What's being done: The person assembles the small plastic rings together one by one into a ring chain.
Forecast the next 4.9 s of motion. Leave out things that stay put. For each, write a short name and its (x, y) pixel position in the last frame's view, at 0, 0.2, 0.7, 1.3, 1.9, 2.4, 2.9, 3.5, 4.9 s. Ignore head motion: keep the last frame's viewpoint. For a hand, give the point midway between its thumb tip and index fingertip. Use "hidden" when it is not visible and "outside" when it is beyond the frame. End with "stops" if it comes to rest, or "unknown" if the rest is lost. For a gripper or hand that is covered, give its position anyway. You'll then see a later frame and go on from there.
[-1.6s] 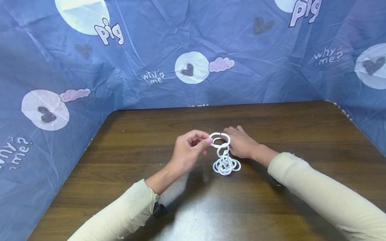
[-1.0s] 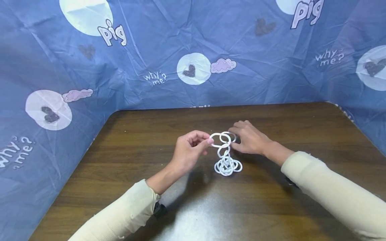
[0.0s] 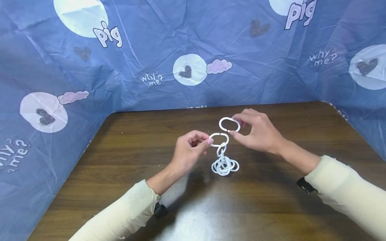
white plastic ring chain: (223, 158) (223, 158) (223, 159) (222, 158) (226, 162) (225, 162) (224, 160) (224, 151) (232, 128)
white plastic C-ring: (229, 125) (226, 126) (223, 130) (224, 139) (226, 145) (227, 146) (220, 138) (217, 118) (192, 115)
left hand: (209, 139) (209, 139) (209, 141) (205, 137) (205, 140) (215, 143) (211, 140) (206, 123) (185, 116)
right hand: (227, 128) (225, 129) (222, 132) (223, 142) (229, 146) (227, 145) (230, 134) (226, 145) (241, 129)

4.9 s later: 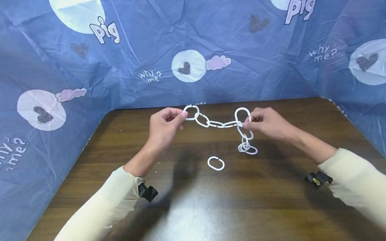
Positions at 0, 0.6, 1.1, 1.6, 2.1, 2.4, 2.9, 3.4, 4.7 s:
white plastic ring chain: (232, 125) (227, 144) (207, 145) (207, 144) (207, 144) (207, 144) (206, 142) (216, 149) (221, 149)
white plastic C-ring: (191, 112) (195, 115) (195, 113) (195, 112) (196, 112) (197, 113) (199, 114) (204, 117) (212, 125)
white plastic C-ring: (216, 163) (216, 163) (216, 163) (215, 164) (215, 165) (213, 165) (216, 152) (231, 118) (219, 113)
left hand: (184, 114) (188, 116) (189, 115) (189, 114) (189, 114) (190, 115) (192, 115) (196, 119) (203, 124)
right hand: (240, 126) (233, 142) (215, 158) (209, 164) (207, 164) (206, 165) (214, 151) (223, 117) (215, 107)

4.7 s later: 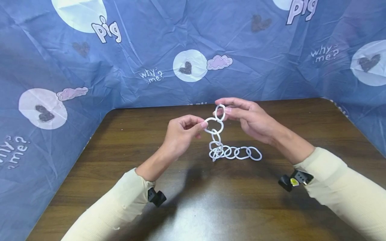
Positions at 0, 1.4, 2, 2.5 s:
white plastic C-ring: (213, 125) (215, 127) (217, 127) (223, 130)
white plastic C-ring: (220, 112) (223, 122) (227, 117) (228, 124)
left hand: (204, 124) (206, 123) (208, 131) (208, 138)
right hand: (217, 107) (220, 118) (225, 116) (223, 124)

